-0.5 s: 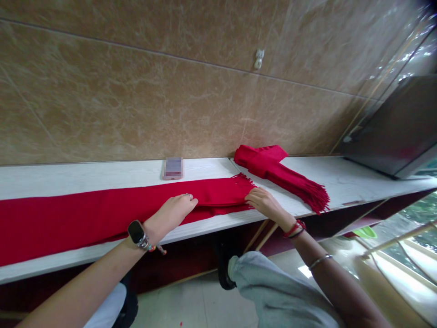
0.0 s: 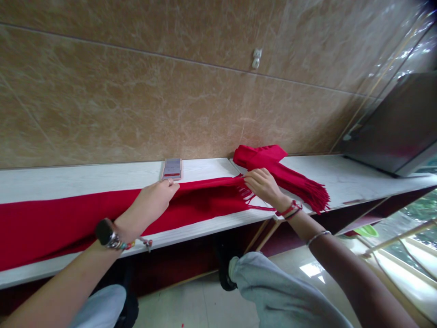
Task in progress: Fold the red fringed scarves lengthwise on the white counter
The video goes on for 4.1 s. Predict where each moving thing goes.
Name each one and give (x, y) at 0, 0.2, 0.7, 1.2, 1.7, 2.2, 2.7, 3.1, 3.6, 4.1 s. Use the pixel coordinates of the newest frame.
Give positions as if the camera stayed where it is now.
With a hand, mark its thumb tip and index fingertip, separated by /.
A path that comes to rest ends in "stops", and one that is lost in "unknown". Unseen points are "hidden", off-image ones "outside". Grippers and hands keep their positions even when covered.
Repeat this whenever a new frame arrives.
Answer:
red fringed scarf: (123, 205) (125, 215) (123, 215) (124, 213) (124, 214) (122, 215) (119, 215) (118, 214) (118, 203) (114, 190)
left hand: (167, 195)/(178, 195) (174, 222)/(190, 218) (175, 216)/(188, 213) (172, 220)/(193, 216) (177, 222)/(193, 221) (183, 220)/(197, 219) (188, 213)/(191, 212) (188, 215)/(192, 213) (155, 206)/(167, 205) (114, 189)/(117, 188)
right hand: (245, 184)/(244, 186) (250, 208)/(249, 209) (249, 203)/(251, 206) (251, 210)/(250, 212) (253, 210)/(250, 212) (247, 212)/(241, 212) (243, 205)/(237, 206) (241, 203)/(237, 204) (243, 186)/(239, 189) (239, 151)/(232, 153)

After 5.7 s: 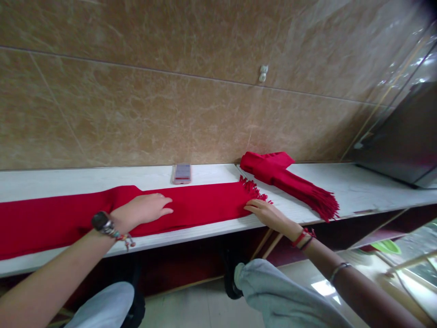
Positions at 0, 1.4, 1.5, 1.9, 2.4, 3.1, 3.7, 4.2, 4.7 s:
red fringed scarf: (133, 199) (146, 205) (147, 205) (145, 205) (144, 206) (143, 208) (148, 208) stops
left hand: (171, 209)/(170, 203) (197, 201)/(196, 191) stops
right hand: (253, 209)/(243, 209) (261, 185)/(258, 186) (256, 187)/(252, 187) (278, 193)/(274, 197) (284, 197)/(283, 203) (257, 209)/(246, 205) (262, 207)/(255, 207) stops

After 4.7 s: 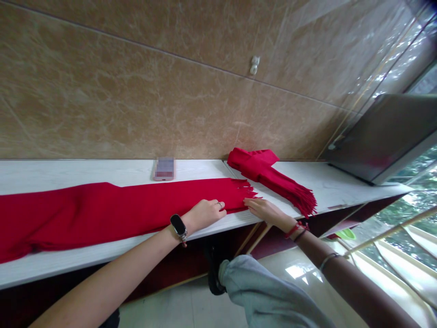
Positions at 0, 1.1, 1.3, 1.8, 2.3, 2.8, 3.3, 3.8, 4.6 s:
red fringed scarf: (119, 211) (120, 210) (120, 211) (117, 211) (106, 215) (106, 214) (113, 212) (120, 210) (117, 211)
left hand: (219, 214)/(221, 215) (224, 212)/(227, 212) (222, 212)/(225, 213) (220, 221)/(226, 212) (188, 219)/(194, 206) (180, 223)/(185, 208) (203, 219)/(207, 210) (200, 215)/(205, 216) (202, 217)/(209, 215)
right hand: (249, 207)/(242, 206) (244, 203)/(247, 208) (248, 208)/(243, 207) (238, 207)/(229, 199) (210, 197)/(205, 186) (207, 205)/(203, 194) (217, 203)/(209, 193) (218, 213)/(214, 215) (219, 213)/(214, 218)

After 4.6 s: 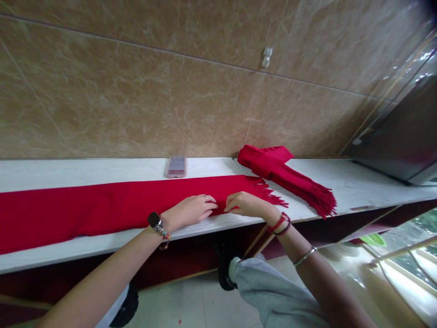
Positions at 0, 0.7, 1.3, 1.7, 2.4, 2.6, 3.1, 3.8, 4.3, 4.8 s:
red fringed scarf: (135, 204) (131, 204) (123, 206) (125, 207) (121, 206) stops
left hand: (212, 213)/(219, 211) (197, 214)/(206, 203) (181, 214)/(187, 200) (177, 217)/(182, 202) (176, 225)/(181, 227) (168, 223)/(176, 226) (156, 224)/(165, 220) (159, 218)/(161, 217) (162, 216)/(163, 214) (155, 219)/(162, 221)
right hand: (229, 210)/(224, 215) (222, 205)/(216, 207) (195, 209)/(192, 193) (198, 218)/(193, 197) (188, 218)/(182, 209) (187, 219)/(180, 206) (178, 222)/(176, 224) (183, 214)/(174, 214) (189, 210)/(185, 211) (187, 215)/(187, 220)

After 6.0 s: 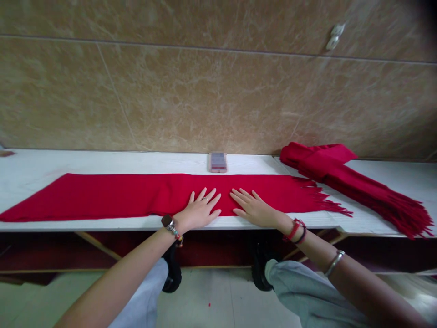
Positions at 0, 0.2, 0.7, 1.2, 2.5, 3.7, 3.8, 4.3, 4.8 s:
left hand: (220, 212)/(221, 196) (219, 210)/(213, 192) (193, 200)/(191, 188) (146, 191)/(140, 183) (102, 193)/(102, 184) (145, 212)/(156, 210) (145, 211)/(155, 211) (147, 211)/(152, 211) (146, 215)/(154, 209)
right hand: (235, 212)/(229, 195) (233, 203)/(229, 187) (205, 202)/(205, 189) (177, 207)/(174, 192) (144, 214)/(141, 202) (165, 218)/(164, 216) (167, 215)/(165, 216) (167, 213)/(166, 214) (168, 215)/(164, 210)

